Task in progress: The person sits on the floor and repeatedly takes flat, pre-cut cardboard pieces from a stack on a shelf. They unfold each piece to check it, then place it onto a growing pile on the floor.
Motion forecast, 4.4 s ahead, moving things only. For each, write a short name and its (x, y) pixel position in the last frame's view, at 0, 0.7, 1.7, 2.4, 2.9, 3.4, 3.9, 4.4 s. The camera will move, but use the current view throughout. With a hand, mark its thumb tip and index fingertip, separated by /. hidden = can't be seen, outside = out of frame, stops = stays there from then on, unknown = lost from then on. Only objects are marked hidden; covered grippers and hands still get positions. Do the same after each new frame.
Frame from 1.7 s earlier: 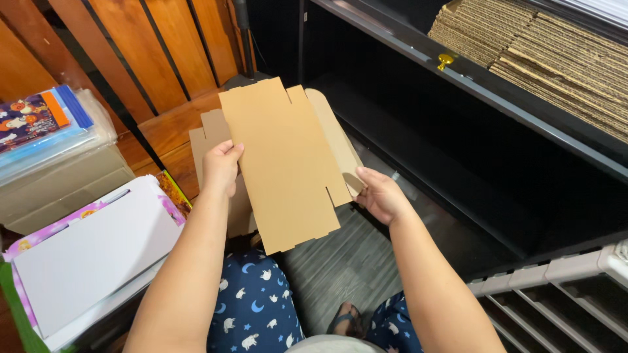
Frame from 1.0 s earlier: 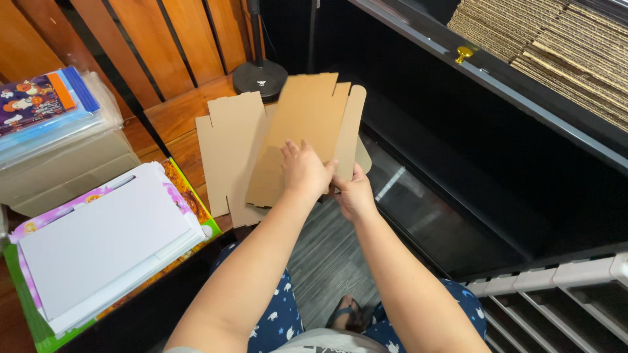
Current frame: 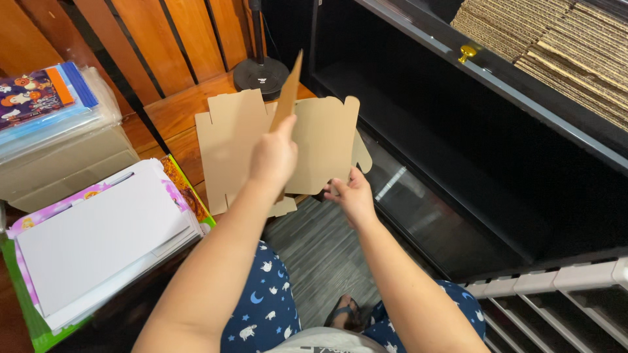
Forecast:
brown die-cut cardboard box blank: (302, 142) (282, 129) (271, 145) (272, 144) (273, 144) (271, 144) (267, 143) (264, 141)
left hand: (283, 144)/(292, 119) (205, 163)/(216, 152) (218, 189)/(211, 181) (226, 188)/(213, 183) (231, 189)/(216, 187) (261, 183)/(253, 165) (261, 187)/(256, 168) (254, 180)/(256, 166)
right hand: (335, 179)/(337, 167) (372, 142)/(374, 132) (354, 160)/(366, 150) (354, 164)/(366, 154) (355, 162)/(366, 154) (318, 169)/(320, 155) (307, 173)/(307, 162) (306, 170)/(307, 160)

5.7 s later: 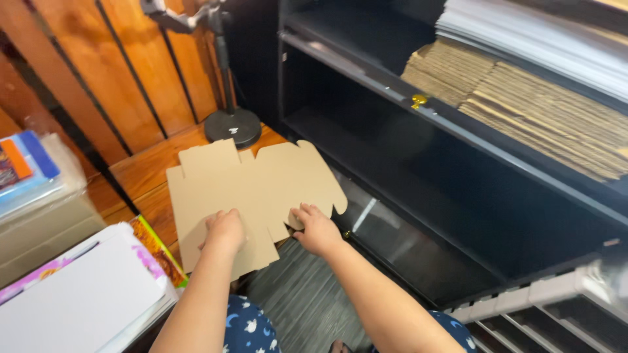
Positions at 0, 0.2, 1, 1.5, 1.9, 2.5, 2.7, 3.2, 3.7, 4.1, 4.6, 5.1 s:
left hand: (233, 223)/(238, 218) (243, 220)/(247, 218) (446, 92)/(451, 60) (577, 6)/(575, 5) outside/(579, 13) (594, 10)/(587, 8) (596, 14)/(592, 9) (602, 1)/outside outside (575, 3)/(575, 5) (566, 3)/(551, 21) (570, 5)/(563, 15)
right hand: (294, 235)/(292, 211) (307, 240)/(305, 221) outside outside outside outside outside outside outside outside outside outside

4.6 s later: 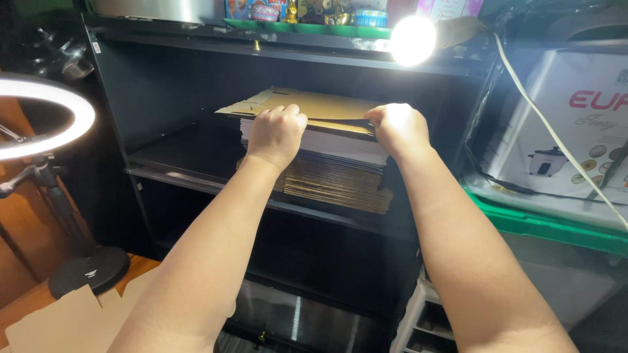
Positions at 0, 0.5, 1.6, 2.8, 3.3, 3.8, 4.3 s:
brown die-cut cardboard box blank: (316, 107) (313, 106) (315, 109) (303, 103) (306, 104) (311, 105) (307, 118)
left hand: (297, 121)/(294, 132) (298, 122)/(299, 127) (309, 125)/(312, 130) (306, 133)/(315, 126) (292, 126)/(295, 130) (305, 152)/(299, 134) (272, 122)/(269, 127)
right hand: (375, 117)/(368, 115) (379, 104)/(374, 102) (375, 107)/(368, 104) (355, 107)/(355, 107) (356, 112)/(347, 112) (359, 115)/(351, 117) (343, 133)/(342, 136)

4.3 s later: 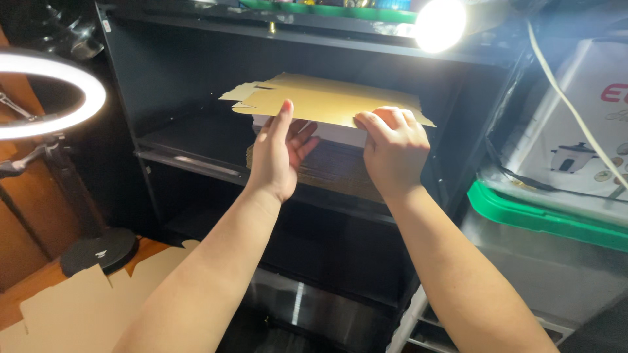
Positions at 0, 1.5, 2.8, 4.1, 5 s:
brown die-cut cardboard box blank: (326, 102) (139, 268) (140, 288) (109, 329) (112, 325)
left hand: (290, 105)/(285, 110) (99, 298)/(92, 284) (101, 332)/(89, 313) outside outside/(59, 349)
right hand: (362, 119)/(360, 122) (208, 288)/(190, 282) (225, 276)/(224, 264) (221, 283)/(229, 278) (208, 292)/(217, 273)

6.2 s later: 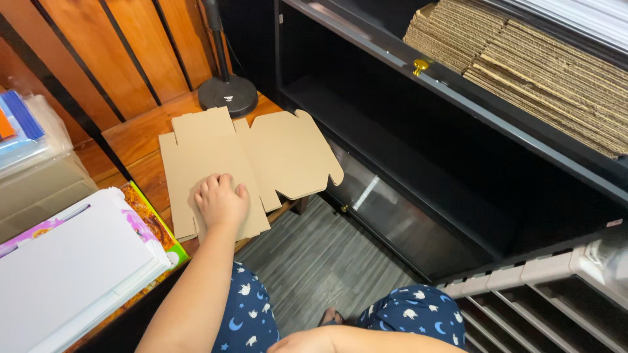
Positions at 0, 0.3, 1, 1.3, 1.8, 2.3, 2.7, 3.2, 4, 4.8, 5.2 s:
brown die-cut cardboard box blank: hidden hidden outside outside outside outside outside outside outside outside (395, 10)
left hand: (241, 188)/(231, 184) (240, 188)/(230, 184) (300, 135)/(294, 120) (435, 43)/(444, 28) outside outside outside outside outside (416, 2)/(392, 11) (267, 114)/(264, 115)

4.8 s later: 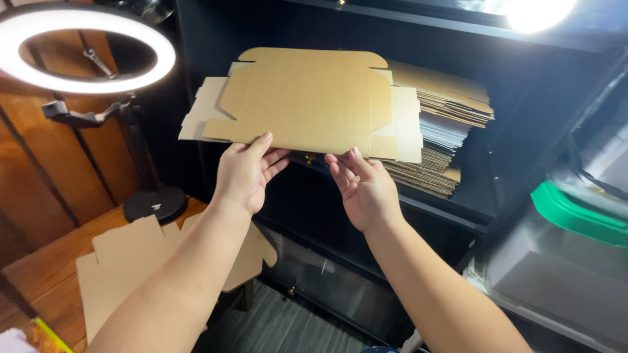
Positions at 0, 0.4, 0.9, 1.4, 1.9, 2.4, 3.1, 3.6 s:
brown die-cut cardboard box blank: (304, 103) (252, 138) (209, 258) (221, 282) (209, 276) (193, 272) (174, 240) (173, 258)
left hand: (270, 129)/(264, 132) (184, 214)/(182, 215) (126, 272)/(141, 257) (153, 273)/(188, 272) (166, 287)/(186, 273) (195, 284)/(184, 260) (107, 270)/(109, 252) (103, 289)/(101, 276)
right hand: (353, 146)/(351, 154) (309, 185)/(313, 191) (282, 218)/(278, 220) (273, 230)/(272, 231) (247, 247)/(251, 229) (197, 333)/(182, 310) (276, 226)/(268, 221) (266, 248)/(264, 240)

